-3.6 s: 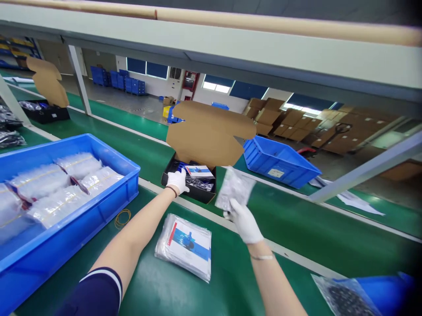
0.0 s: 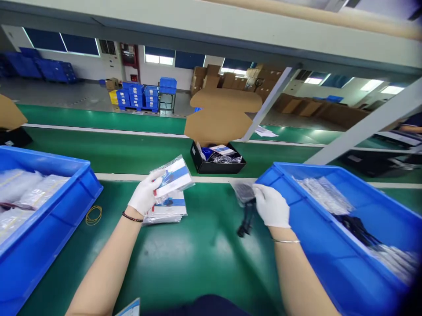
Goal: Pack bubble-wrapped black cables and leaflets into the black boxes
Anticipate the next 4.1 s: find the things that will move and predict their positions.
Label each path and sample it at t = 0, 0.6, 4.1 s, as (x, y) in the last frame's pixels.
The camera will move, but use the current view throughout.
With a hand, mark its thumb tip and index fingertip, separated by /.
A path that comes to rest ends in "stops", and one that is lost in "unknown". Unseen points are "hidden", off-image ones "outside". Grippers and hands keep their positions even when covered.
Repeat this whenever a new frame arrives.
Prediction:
bubble-wrapped black cable: (245, 197) (184, 189) (211, 177)
bagged blue and white leaflet: (171, 177) (166, 201) hidden
left hand: (163, 178)/(166, 171) (174, 182)/(180, 187) unknown
right hand: (254, 187)/(248, 187) (196, 184)/(193, 181) (206, 185)/(200, 169)

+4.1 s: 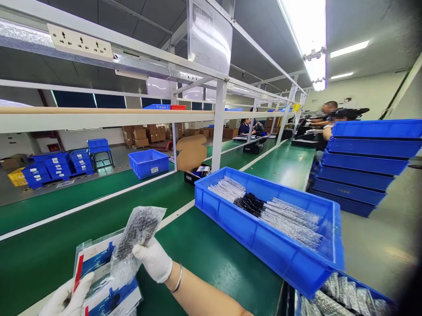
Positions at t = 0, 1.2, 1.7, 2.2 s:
bubble-wrapped black cable: (137, 235) (146, 232) (145, 229) (142, 231)
right hand: (132, 248)/(127, 231) (140, 243)/(138, 238) (141, 238)/(142, 233) (138, 238)/(138, 234)

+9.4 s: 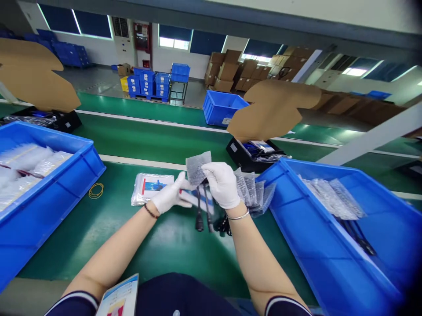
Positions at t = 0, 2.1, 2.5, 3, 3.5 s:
bagged blue and white leaflet: (196, 198) (171, 165) (168, 158) (170, 156) (156, 154)
bubble-wrapped black cable: (200, 171) (187, 163) (202, 160) (206, 157) (195, 164)
left hand: (186, 173)/(194, 185) (169, 168)/(170, 161) (165, 161)/(164, 150) (162, 156)/(161, 161) (145, 153)/(145, 152)
right hand: (205, 171)/(201, 168) (182, 168)/(180, 154) (197, 162)/(188, 154) (201, 156)/(193, 152) (187, 166)/(186, 164)

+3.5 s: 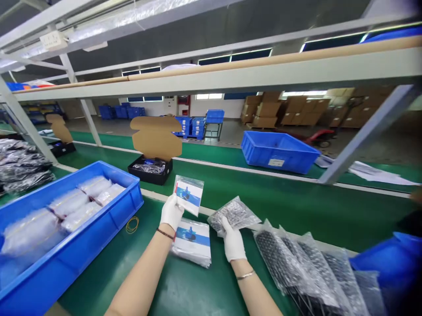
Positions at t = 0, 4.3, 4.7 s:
bagged blue and white leaflet: (188, 195) (259, 189) (259, 189)
bubble-wrapped black cable: (233, 216) (210, 179) (218, 183)
right hand: (223, 217)/(221, 213) (210, 174)/(214, 175) unknown

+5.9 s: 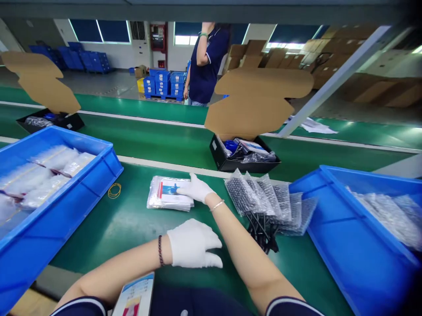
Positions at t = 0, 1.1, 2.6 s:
bagged blue and white leaflet: (171, 190) (179, 179) (179, 192)
bubble-wrapped black cable: (241, 195) (241, 195) (188, 168)
left hand: (227, 268)/(216, 252) (173, 183)/(176, 178) (188, 169)/(190, 167)
right hand: (177, 191)/(187, 175) (220, 181)/(222, 180) (193, 173)/(198, 175)

